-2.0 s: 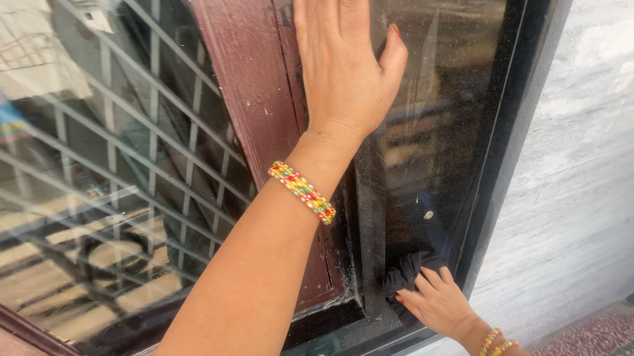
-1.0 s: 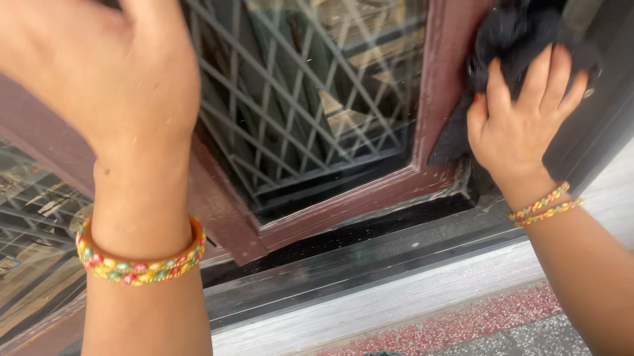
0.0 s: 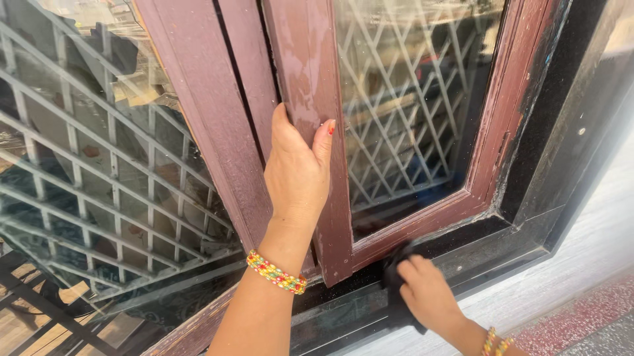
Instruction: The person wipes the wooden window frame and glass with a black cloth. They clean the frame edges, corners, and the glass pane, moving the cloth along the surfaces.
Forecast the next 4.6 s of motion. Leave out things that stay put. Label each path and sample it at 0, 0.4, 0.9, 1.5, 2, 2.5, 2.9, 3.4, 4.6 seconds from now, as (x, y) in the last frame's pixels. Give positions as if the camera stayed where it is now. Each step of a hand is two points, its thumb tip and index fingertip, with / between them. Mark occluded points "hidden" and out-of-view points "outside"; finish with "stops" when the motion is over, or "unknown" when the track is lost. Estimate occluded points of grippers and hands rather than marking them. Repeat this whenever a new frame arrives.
black cloth: (398, 287) (381, 235) (348, 292) (393, 229) (520, 284) outside outside outside outside
brown wooden window sash with glass pane: (411, 114) (404, 136) (386, 162) (367, 177) (482, 205) (564, 179) outside outside outside
left hand: (332, 125)/(279, 105) (329, 132)/(283, 116) (320, 142)/(282, 143) (349, 153)/(306, 157) (524, 234)/(452, 180) outside/(608, 176) outside outside outside
right hand: (408, 285)/(403, 275) (396, 246)/(392, 227) (348, 307)/(336, 289) (392, 232)/(398, 215) (513, 202)/(523, 182) outside outside outside outside

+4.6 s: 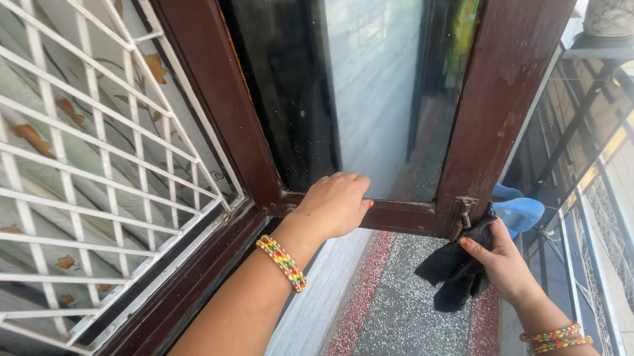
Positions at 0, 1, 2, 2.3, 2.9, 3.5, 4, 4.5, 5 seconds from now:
black cloth: (458, 267) (441, 255) (349, 207) (312, 213) (308, 247) (303, 240) (265, 216) (296, 228) (294, 236)
brown wooden window sash with glass pane: (367, 104) (322, 101) (373, 92) (373, 112) stops
left hand: (369, 204)/(360, 196) (358, 199)/(359, 202) (251, 77)/(182, 4) (256, 73)/(175, 27) (239, 68)/(168, 29) (240, 68)/(172, 31) (241, 70)/(176, 32) (242, 67)/(176, 26) (241, 68)/(179, 28)
right hand: (465, 240)/(469, 213) (447, 224)/(457, 208) (353, 218)/(344, 191) (315, 227)/(304, 199) (305, 227)/(293, 203) (305, 223)/(291, 201) (275, 238)/(255, 213) (266, 244)/(254, 226) (303, 220)/(293, 200)

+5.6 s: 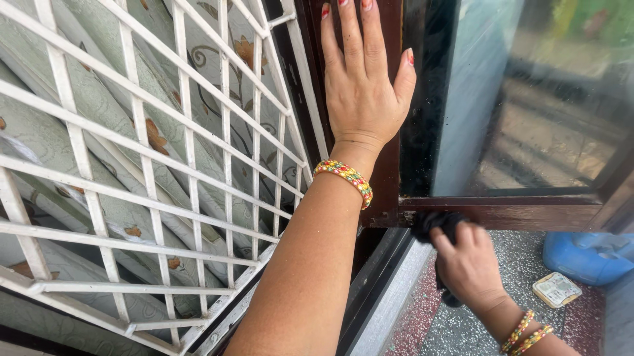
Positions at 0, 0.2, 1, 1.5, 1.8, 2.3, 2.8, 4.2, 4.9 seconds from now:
black cloth: (440, 242) (419, 274) (403, 232) (421, 248) (435, 252) (407, 242) (462, 264) (426, 266) (410, 236)
left hand: (408, 47)/(364, 4) (410, 50)/(367, 7) (412, 50)/(369, 3) (415, 47)/outside (413, 46)/outside (412, 41)/outside (418, 49)/outside unknown
right hand: (445, 252)/(434, 225) (427, 278)/(411, 247) (384, 260)/(361, 232) (436, 262)/(423, 234) (443, 256)/(439, 223) (415, 244)/(409, 212) (460, 260)/(458, 225) (416, 253)/(411, 199) (412, 250)/(407, 195)

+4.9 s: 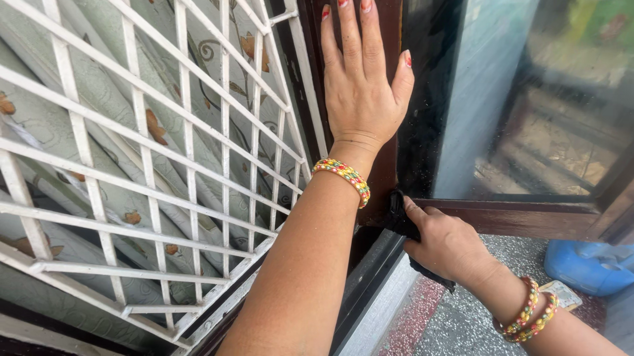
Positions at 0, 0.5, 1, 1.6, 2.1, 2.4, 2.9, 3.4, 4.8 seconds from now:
black cloth: (408, 232) (424, 271) (410, 213) (425, 261) (483, 261) (544, 252) (552, 148) (471, 158) (408, 79)
left hand: (406, 51)/(364, 7) (406, 49)/(363, 1) (411, 54)/(369, 14) (409, 43)/outside (399, 42)/outside (396, 39)/outside (392, 43)/outside (394, 41)/outside (275, 31)/outside
right hand: (409, 246)/(406, 193) (421, 221)/(404, 205) (396, 174)/(415, 152) (411, 235)/(408, 195) (478, 238)/(466, 191) (542, 246)/(533, 197) (554, 114)/(574, 77) (443, 175)/(436, 140) outside/(341, 4)

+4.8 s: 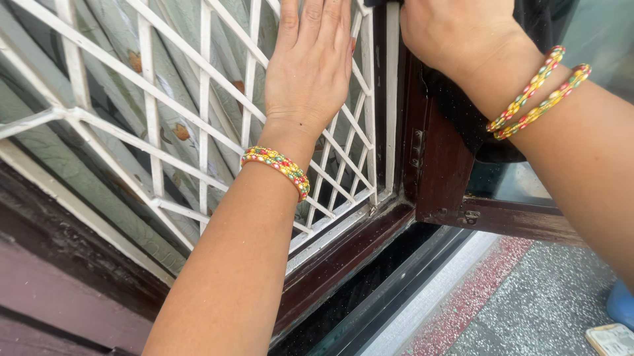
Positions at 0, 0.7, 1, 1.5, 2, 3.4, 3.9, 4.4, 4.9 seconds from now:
black cloth: (485, 94) (428, 182) (436, 224) (453, 252) (457, 241) (597, 241) outside (599, 253) outside
left hand: (353, 39)/outside (332, 51)/outside (330, 51)/outside (326, 50)/outside (330, 54)/(332, 1) (528, 24)/outside (485, 27)/outside (479, 30)/outside (483, 29)/outside
right hand: (415, 4)/(423, 14) (386, 196)/(391, 169) (385, 227)/(390, 211) (432, 259)/(417, 243) (443, 250)/(427, 237) (610, 257)/(604, 213) outside (621, 243)/(610, 206) outside

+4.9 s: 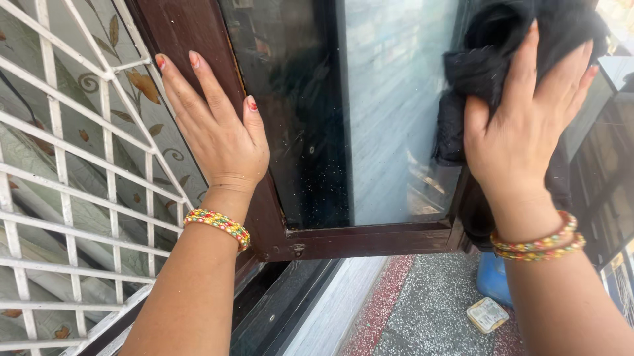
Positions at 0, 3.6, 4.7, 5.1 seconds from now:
black cloth: (500, 104) (413, 95) (326, 243) (347, 248)
left hand: (247, 100)/(192, 61) (247, 110)/(191, 70) (243, 103)/(186, 69) (239, 109)/(184, 73)
right hand: (485, 108)/(537, 54) (398, 66)/(427, 23) (314, 255)/(316, 221) (352, 253)/(349, 221)

